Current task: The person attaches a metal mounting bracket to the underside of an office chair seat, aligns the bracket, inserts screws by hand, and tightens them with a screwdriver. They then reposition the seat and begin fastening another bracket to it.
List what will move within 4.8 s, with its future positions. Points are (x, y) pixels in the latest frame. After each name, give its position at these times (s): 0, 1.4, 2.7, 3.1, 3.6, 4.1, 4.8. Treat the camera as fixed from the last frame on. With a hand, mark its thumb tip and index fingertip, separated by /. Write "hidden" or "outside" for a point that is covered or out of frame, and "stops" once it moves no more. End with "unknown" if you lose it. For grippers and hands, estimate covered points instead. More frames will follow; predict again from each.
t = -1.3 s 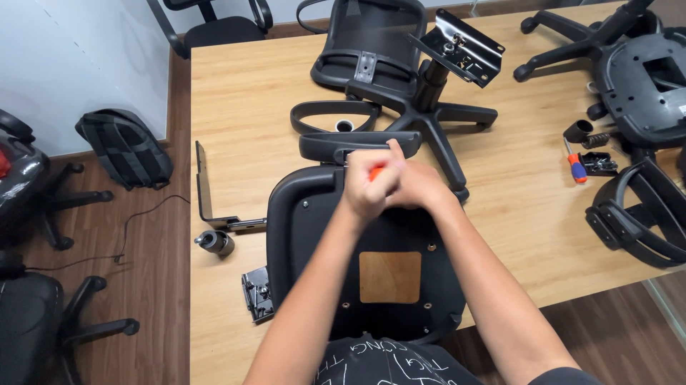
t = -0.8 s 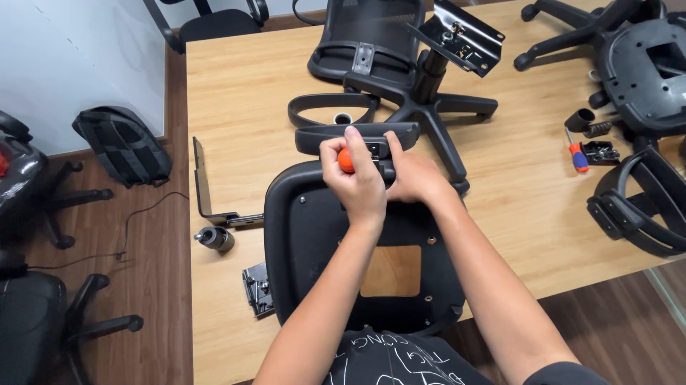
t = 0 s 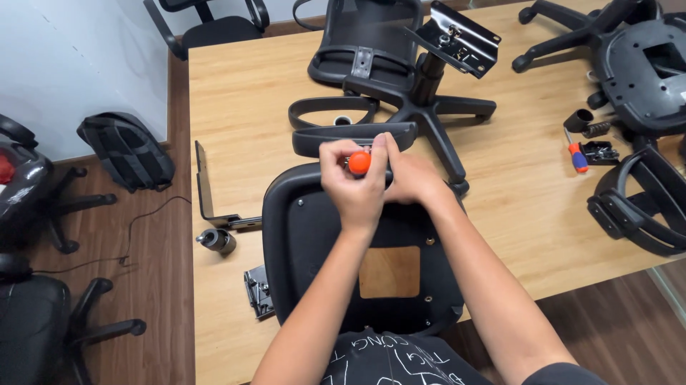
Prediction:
orange and blue screwdriver: (360, 164) (359, 168) (359, 179) (368, 171) (351, 183) (368, 176) (364, 173)
left hand: (381, 142)/(358, 150) (378, 170)/(371, 167) (378, 163)/(381, 174) (384, 185)/(377, 187) (366, 154)/(371, 177) (389, 196)/(382, 195) (381, 183)/(378, 180)
right hand: (381, 198)/(390, 131) (379, 203)/(391, 131) (381, 198)/(387, 132) (370, 215)/(370, 154) (380, 199)/(386, 131) (366, 218)/(374, 145) (379, 198)/(388, 131)

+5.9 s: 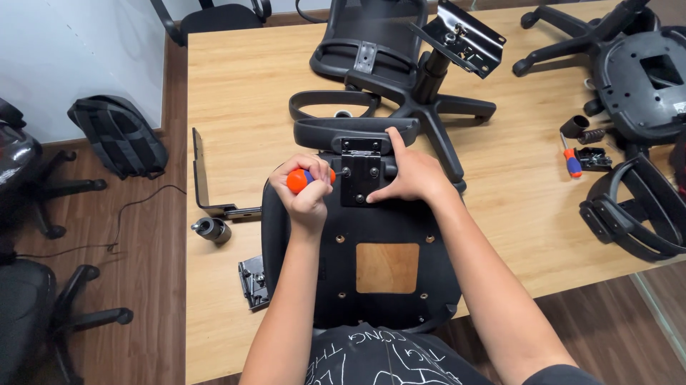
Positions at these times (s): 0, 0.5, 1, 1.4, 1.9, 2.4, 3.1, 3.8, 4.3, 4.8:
orange and blue screwdriver: (311, 178) (310, 178) (331, 177) (330, 160) (313, 164) (321, 166) (324, 195) (341, 199) (360, 192) (363, 186)
left hand: (321, 185)/(316, 180) (319, 181)/(317, 178) (344, 173)/(343, 174) (336, 180)/(334, 173) (321, 142)/(323, 154) (336, 168)/(334, 180) (337, 188)/(342, 201) (359, 191)/(360, 204) (378, 181)/(362, 175) (375, 198)/(371, 167)
right hand: (373, 204)/(394, 125) (374, 205)/(394, 126) (372, 205)/(393, 126) (371, 204)/(391, 126) (371, 203)/(392, 125) (371, 203)/(394, 125) (374, 197)/(392, 126) (374, 197)/(395, 126) (379, 191)/(394, 127) (376, 197)/(395, 127)

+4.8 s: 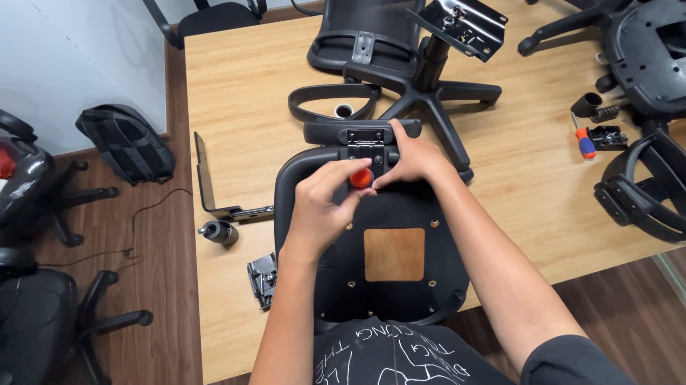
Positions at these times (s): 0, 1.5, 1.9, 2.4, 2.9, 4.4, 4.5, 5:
left hand: (375, 191)/(368, 159) (367, 182)/(365, 154) (375, 187)/(364, 156) (374, 189)/(354, 153) (367, 185)/(353, 158) (367, 179)/(354, 154) (366, 175)/(361, 154) (357, 175)/(361, 147)

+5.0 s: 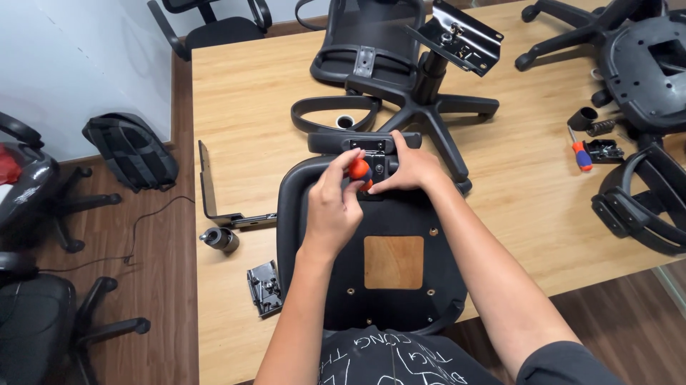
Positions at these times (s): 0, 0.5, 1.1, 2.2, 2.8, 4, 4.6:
orange and blue screwdriver: (360, 172) (357, 175) (353, 184) (356, 173) (347, 175) (361, 152) (386, 170)
left hand: (357, 181)/(361, 153) (363, 182)/(360, 154) (383, 175)/(364, 195) (379, 155)/(365, 160) (359, 165)/(361, 179) (368, 144)/(369, 158) (399, 164)/(396, 166)
right hand: (375, 195)/(399, 129) (374, 194)/(398, 129) (382, 188)/(396, 129) (375, 191)/(399, 126) (374, 193)/(398, 128) (373, 193)/(400, 127) (388, 180)/(395, 128)

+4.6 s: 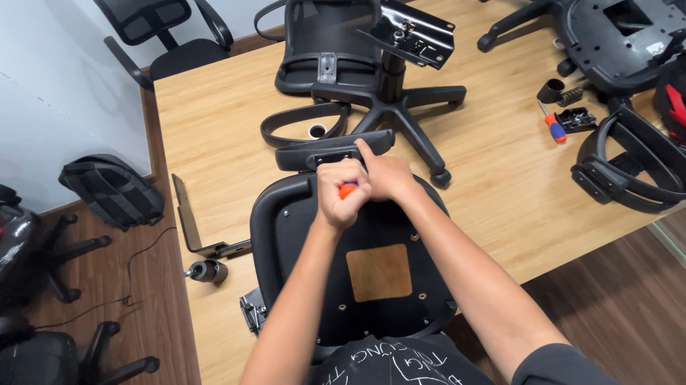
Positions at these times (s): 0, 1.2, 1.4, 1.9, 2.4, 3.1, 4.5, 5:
orange and blue screwdriver: (348, 190) (329, 179) (328, 182) (282, 191) (297, 186) (315, 196) (270, 196) (226, 235)
left hand: (360, 182)/(358, 184) (330, 165)/(339, 171) (337, 171)/(342, 175) (266, 184)/(282, 193) (284, 176)/(296, 184) (318, 178)/(326, 184) (228, 182)/(256, 199) (193, 220)/(200, 230)
right hand: (362, 191)/(361, 138) (351, 210)/(363, 137) (350, 211)/(364, 137) (349, 210)/(364, 138) (348, 211)/(364, 138) (345, 211)/(359, 138) (349, 210)/(361, 138) (354, 209)/(366, 141)

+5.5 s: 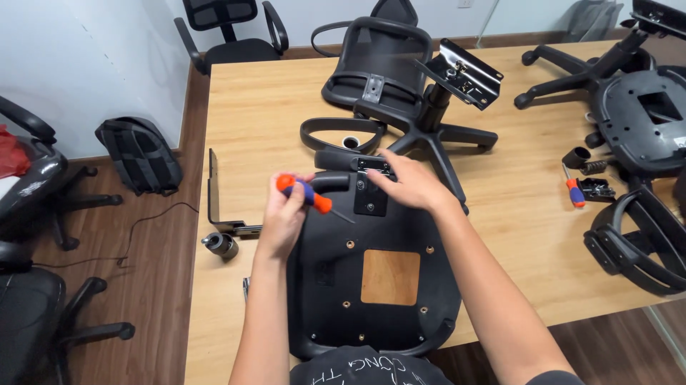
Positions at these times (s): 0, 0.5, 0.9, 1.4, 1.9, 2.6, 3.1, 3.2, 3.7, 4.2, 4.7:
orange and blue screwdriver: (311, 196) (345, 207) (349, 183) (302, 196) (339, 205) (400, 156) (446, 137) (465, 127) (531, 145) (532, 159) (475, 163)
black office chair seat with armrest and bracket: (374, 259) (381, 260) (379, 262) (374, 267) (392, 266) (387, 242) (400, 229) (403, 219) (419, 185) (428, 196) (402, 220)
left hand: (297, 183)/(293, 174) (331, 187)/(330, 177) (310, 214)/(281, 202) (313, 294)/(309, 267) (338, 259)/(332, 238) (317, 261)/(302, 247) (296, 218)/(288, 229) (292, 191)/(286, 213) (369, 106)/(323, 138) (313, 135)/(311, 167) (279, 216)/(300, 221)
right hand: (370, 176)/(383, 148) (341, 213)/(329, 188) (345, 200)/(342, 184) (323, 221)/(296, 204) (370, 219)/(355, 205) (415, 189)/(402, 161) (451, 177)/(435, 136) (464, 170)/(453, 129) (510, 182)/(509, 156) (517, 197)/(513, 157) (473, 199)/(461, 156)

